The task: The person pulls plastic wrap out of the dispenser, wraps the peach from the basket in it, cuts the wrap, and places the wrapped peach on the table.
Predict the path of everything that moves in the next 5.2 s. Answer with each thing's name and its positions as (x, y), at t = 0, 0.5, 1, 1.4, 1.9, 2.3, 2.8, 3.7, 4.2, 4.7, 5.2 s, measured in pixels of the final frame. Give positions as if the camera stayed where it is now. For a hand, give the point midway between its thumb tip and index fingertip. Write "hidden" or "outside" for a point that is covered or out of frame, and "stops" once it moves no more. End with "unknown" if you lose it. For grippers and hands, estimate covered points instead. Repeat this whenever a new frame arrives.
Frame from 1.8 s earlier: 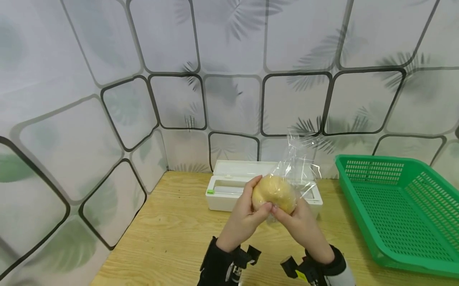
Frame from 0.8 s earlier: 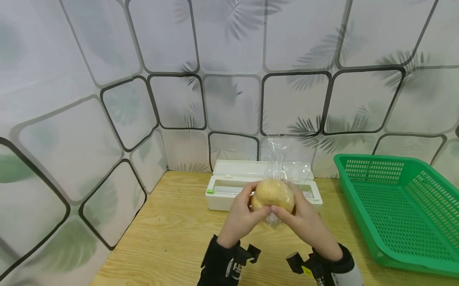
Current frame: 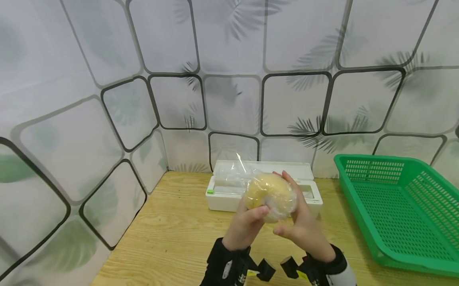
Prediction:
yellow-pink peach: (269, 195) (275, 195) (272, 192) (268, 190) (264, 189) (262, 188) (264, 188) (261, 190) (281, 185) (276, 190) (266, 189)
clear plastic wrap sheet: (248, 180) (251, 180) (248, 180) (242, 180) (238, 182) (234, 176) (237, 174) (241, 172) (274, 174) (297, 194) (304, 195)
left hand: (270, 193) (280, 194) (279, 191) (275, 189) (272, 190) (268, 188) (276, 189) (266, 189) (260, 183) (260, 188) (257, 186)
right hand: (279, 194) (282, 193) (284, 192) (282, 193) (276, 196) (273, 198) (273, 200) (276, 191) (300, 184) (296, 187) (289, 188)

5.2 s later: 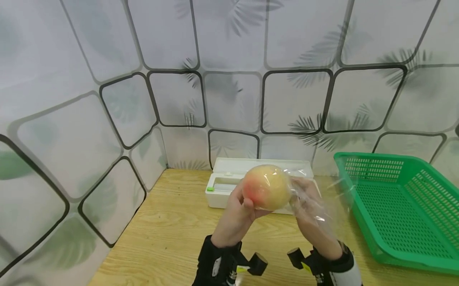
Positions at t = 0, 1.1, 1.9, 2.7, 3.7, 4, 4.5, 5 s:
yellow-pink peach: (267, 188) (240, 181) (236, 181) (243, 185) (281, 210) (287, 214) (283, 208) (276, 196)
clear plastic wrap sheet: (305, 194) (278, 184) (273, 186) (277, 186) (292, 208) (294, 213) (288, 208) (277, 196)
left hand: (258, 184) (232, 176) (230, 176) (234, 182) (269, 200) (278, 202) (274, 195) (269, 188)
right hand: (289, 186) (316, 191) (310, 197) (314, 195) (301, 195) (298, 202) (295, 200) (285, 190)

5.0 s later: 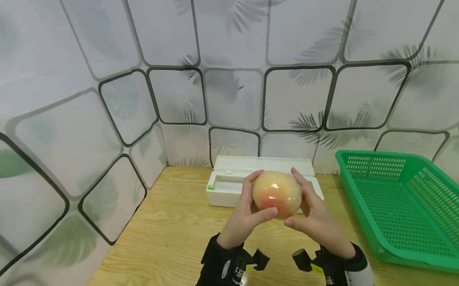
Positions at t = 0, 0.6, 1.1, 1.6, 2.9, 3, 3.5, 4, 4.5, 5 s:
yellow-pink peach: (277, 195) (277, 194) (268, 189) (270, 193) (281, 203) (281, 202) (286, 202) (279, 207) stops
clear plastic wrap sheet: (278, 195) (280, 194) (268, 189) (270, 193) (281, 203) (281, 202) (286, 202) (279, 207) stops
left hand: (270, 186) (271, 186) (263, 181) (268, 187) (278, 197) (277, 195) (288, 205) (284, 204) stops
right hand: (286, 189) (288, 188) (280, 189) (275, 196) (279, 203) (280, 202) (280, 201) (279, 209) (280, 210) (276, 205)

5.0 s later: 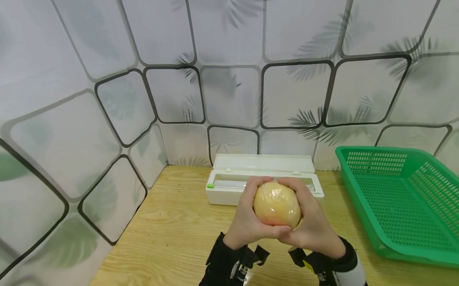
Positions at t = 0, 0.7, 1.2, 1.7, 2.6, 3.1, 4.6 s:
yellow-pink peach: (277, 205) (274, 203) (264, 196) (272, 195) (273, 190) (279, 199) (279, 203)
clear plastic wrap sheet: (277, 205) (274, 203) (264, 196) (273, 195) (273, 190) (279, 199) (279, 203)
left hand: (281, 203) (277, 200) (263, 186) (266, 189) (273, 191) (277, 201) (278, 205)
right hand: (274, 203) (271, 203) (274, 200) (292, 190) (285, 192) (281, 198) (278, 202)

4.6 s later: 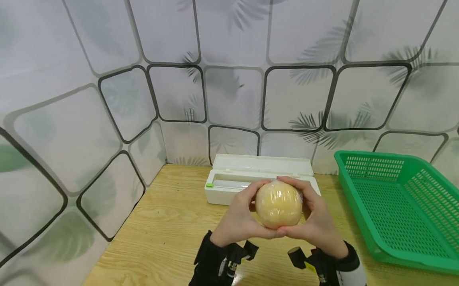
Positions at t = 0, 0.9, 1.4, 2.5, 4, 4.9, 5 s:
yellow-pink peach: (279, 204) (278, 205) (280, 204) (269, 196) (280, 197) (279, 200) (281, 202)
clear plastic wrap sheet: (279, 204) (278, 205) (280, 204) (269, 196) (280, 197) (279, 200) (281, 202)
left hand: (279, 206) (280, 206) (281, 203) (269, 193) (275, 191) (269, 184) (271, 186)
right hand: (278, 203) (277, 202) (279, 198) (278, 198) (287, 196) (292, 184) (293, 186)

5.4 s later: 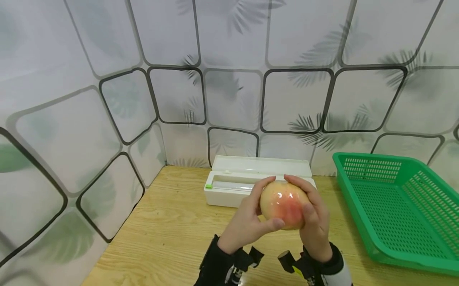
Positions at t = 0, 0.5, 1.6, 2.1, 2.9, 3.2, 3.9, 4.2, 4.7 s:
yellow-pink peach: (285, 205) (286, 205) (279, 208) (275, 208) (272, 197) (277, 194) (276, 190) (271, 202) (271, 218)
clear plastic wrap sheet: (285, 205) (286, 205) (279, 208) (275, 208) (272, 197) (277, 194) (276, 190) (271, 202) (271, 218)
left hand: (280, 195) (286, 195) (276, 202) (273, 201) (264, 193) (261, 192) (260, 193) (256, 202) (259, 221)
right hand: (296, 188) (298, 186) (289, 184) (281, 191) (280, 192) (284, 192) (292, 192) (287, 202) (282, 220)

